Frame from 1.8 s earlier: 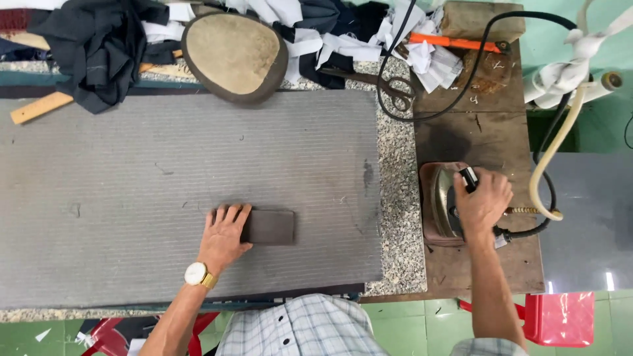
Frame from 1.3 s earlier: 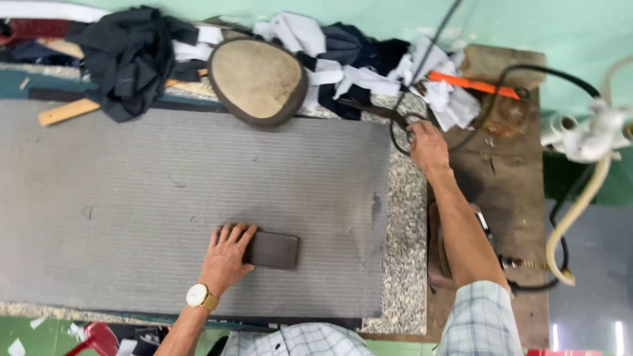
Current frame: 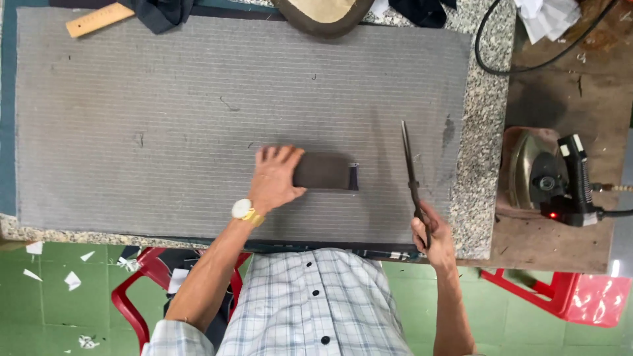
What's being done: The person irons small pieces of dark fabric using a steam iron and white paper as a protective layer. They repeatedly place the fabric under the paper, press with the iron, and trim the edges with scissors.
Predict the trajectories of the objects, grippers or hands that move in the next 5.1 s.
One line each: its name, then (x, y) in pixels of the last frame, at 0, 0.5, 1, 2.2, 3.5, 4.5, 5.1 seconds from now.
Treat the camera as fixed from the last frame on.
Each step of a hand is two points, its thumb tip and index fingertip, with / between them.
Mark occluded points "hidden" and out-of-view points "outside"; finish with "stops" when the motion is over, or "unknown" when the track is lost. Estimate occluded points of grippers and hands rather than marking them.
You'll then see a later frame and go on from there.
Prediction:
large tailor's scissors: (413, 186) (393, 195) (414, 217) (396, 217) (383, 216) (362, 196) (363, 191)
dark rectangular pressing block: (311, 170) (190, 152) stops
small triangular dark fabric piece: (353, 177) (353, 177) (329, 166) (321, 152) (311, 158) stops
left hand: (303, 190)/(302, 152) (231, 166)/(218, 149) (298, 182)/(297, 169) (288, 171)/(286, 163) (317, 188)/(314, 193) (297, 202)/(292, 182) (297, 204)/(293, 182)
right hand: (414, 219)/(416, 204) (397, 229)/(399, 213) (415, 253)/(418, 238) (407, 253)/(403, 235) (393, 249)/(383, 235) (372, 230)/(376, 212) (370, 225)/(378, 209)

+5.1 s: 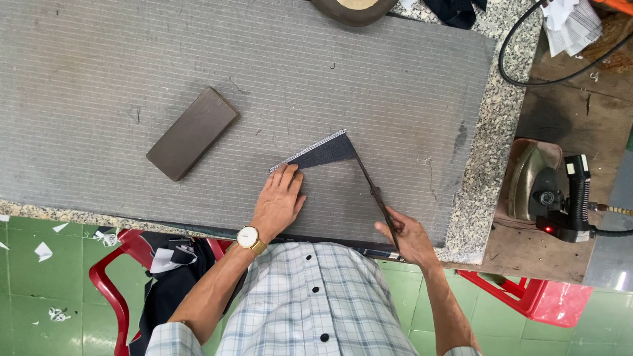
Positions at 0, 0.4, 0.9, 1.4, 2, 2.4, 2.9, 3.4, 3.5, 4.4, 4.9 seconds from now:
large tailor's scissors: (376, 192) (377, 197) (368, 180) (381, 176) (475, 224) (505, 241) (462, 181) (434, 121) (433, 127) (430, 136) (430, 136)
small triangular dark fabric piece: (320, 153) (322, 153) (323, 151) (323, 150) (310, 154) (350, 154) (350, 155) (335, 159) (315, 161) (299, 177) (244, 252)
left hand: (303, 198)/(301, 175) (303, 199)/(301, 175) (302, 198)/(302, 175) (303, 198)/(302, 174) (387, 163)/(375, 132) (440, 184)/(438, 156) (353, 159)/(371, 139) (335, 183)/(327, 181) (313, 179)/(307, 172) (286, 214)/(286, 207) (223, 298)/(221, 290)
right hand: (377, 225)/(385, 209) (383, 225)/(379, 219) (370, 209)/(373, 198) (368, 203)/(369, 198) (457, 256)/(452, 235) (482, 271)/(480, 250) (450, 215)/(465, 200) (426, 157)/(442, 139) (433, 164)/(445, 141) (360, 191)/(356, 183) (376, 154)/(375, 143)

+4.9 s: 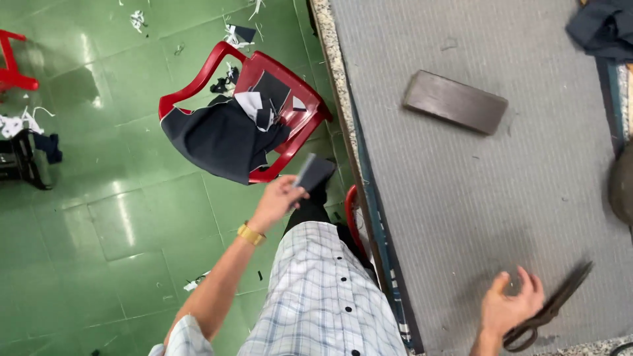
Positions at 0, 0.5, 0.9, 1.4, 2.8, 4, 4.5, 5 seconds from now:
large tailor's scissors: (547, 312) (553, 309) (548, 314) (548, 306) (545, 314) hidden (222, 141) (78, 27)
small triangular dark fabric piece: (310, 178) (251, 111) (268, 97) stops
red plastic armchair draped with dark fabric: (247, 117) (247, 117) (247, 117) (247, 117) (247, 117) (246, 118) (215, 98) (76, 31)
left hand: (302, 189)/(304, 182) (237, 101)/(239, 98) (244, 130)/(246, 137) (329, 176)/(330, 177) (414, 249)/(427, 241) (218, 151)/(221, 162) (174, 121)/(177, 129) (14, 47)/(22, 59)
right hand: (508, 274)/(520, 269) (503, 302)/(524, 307) (508, 310)/(525, 311) (511, 309)/(529, 314) outside unknown

